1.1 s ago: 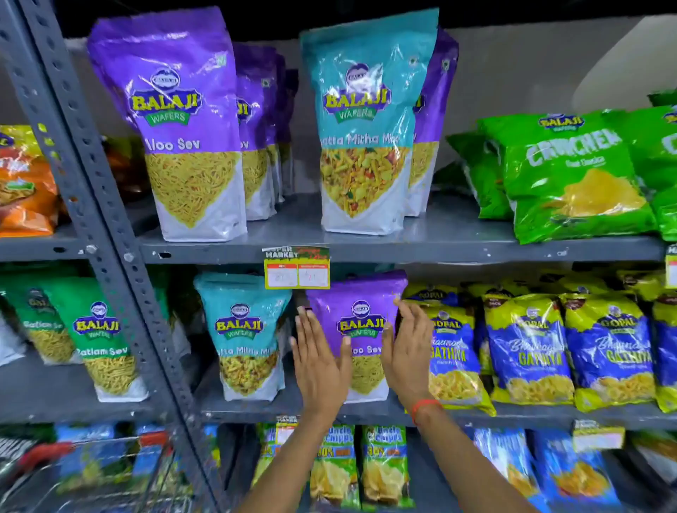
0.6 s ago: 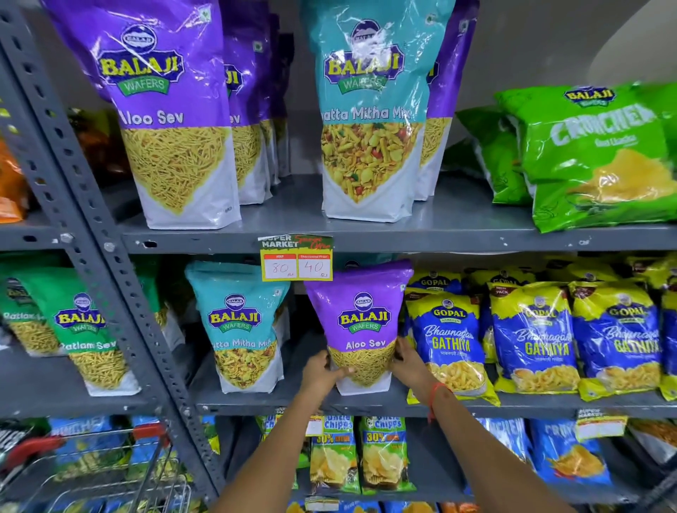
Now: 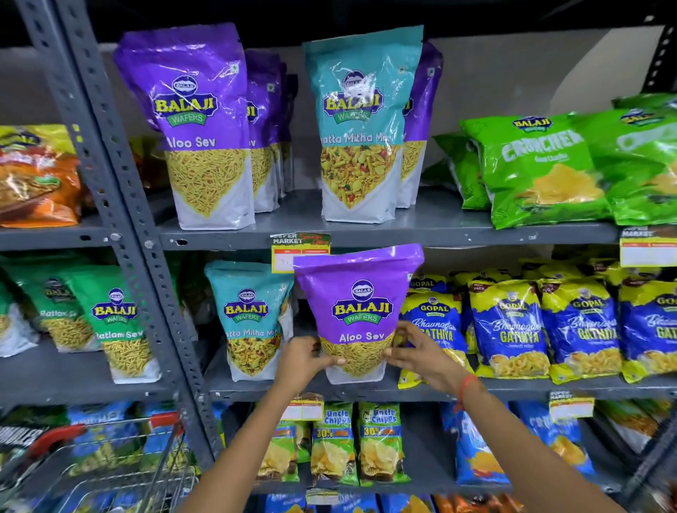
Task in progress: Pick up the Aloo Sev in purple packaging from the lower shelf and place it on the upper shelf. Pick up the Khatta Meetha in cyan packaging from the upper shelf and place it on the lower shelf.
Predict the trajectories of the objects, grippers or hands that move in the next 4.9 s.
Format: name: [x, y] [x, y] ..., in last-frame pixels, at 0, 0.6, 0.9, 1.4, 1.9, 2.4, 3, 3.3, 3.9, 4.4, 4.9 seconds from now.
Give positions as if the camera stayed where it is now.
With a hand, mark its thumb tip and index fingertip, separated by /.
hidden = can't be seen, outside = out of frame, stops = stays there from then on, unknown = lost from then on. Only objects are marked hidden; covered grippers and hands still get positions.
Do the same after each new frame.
purple Balaji Aloo Sev pouch: [358, 314] [385, 176] [422, 129] [453, 136] stops
cyan Balaji Khatta Mitha pouch: [361, 127] [361, 127] [361, 127] [361, 127] [361, 127] [350, 135] [339, 158] [349, 229] [360, 317] stops
left hand: [349, 357]/[317, 364] [375, 242]/[357, 234] [412, 192]/[391, 197] [443, 174]/[415, 185] [389, 158]/[342, 138] [349, 183]/[336, 179] [339, 197]/[310, 215] [331, 296]/[327, 278] [353, 361]/[333, 344] stops
right hand: [382, 356]/[383, 330] [431, 229]/[425, 205] [465, 177]/[461, 154] [462, 184]/[487, 150] [419, 177]/[434, 150] [369, 184]/[384, 160] [359, 193]/[363, 172] [373, 275]/[374, 247] [373, 354]/[378, 324] [372, 352]/[379, 325] [370, 352]/[387, 327]

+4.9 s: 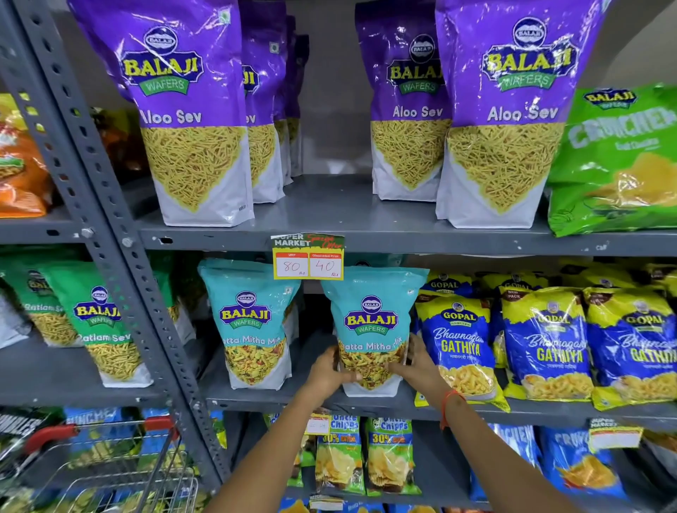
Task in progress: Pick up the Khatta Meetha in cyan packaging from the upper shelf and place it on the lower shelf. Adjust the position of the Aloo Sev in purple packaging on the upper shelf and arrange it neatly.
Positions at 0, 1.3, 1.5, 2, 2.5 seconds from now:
purple Balaji Aloo Sev pouch: [512, 109] [505, 111] [474, 111] [433, 113] [436, 114]
cyan Balaji Khatta Mitha pouch: [373, 330] [384, 341] stops
left hand: [363, 383]/[346, 353] [481, 183]/[458, 185] [446, 181]/[427, 193] [408, 183]/[400, 187] [412, 182]/[402, 184]
right hand: [384, 366]/[405, 337] [507, 165]/[528, 161] [479, 175]/[503, 159] [441, 183]/[470, 160] [451, 188]/[475, 166]

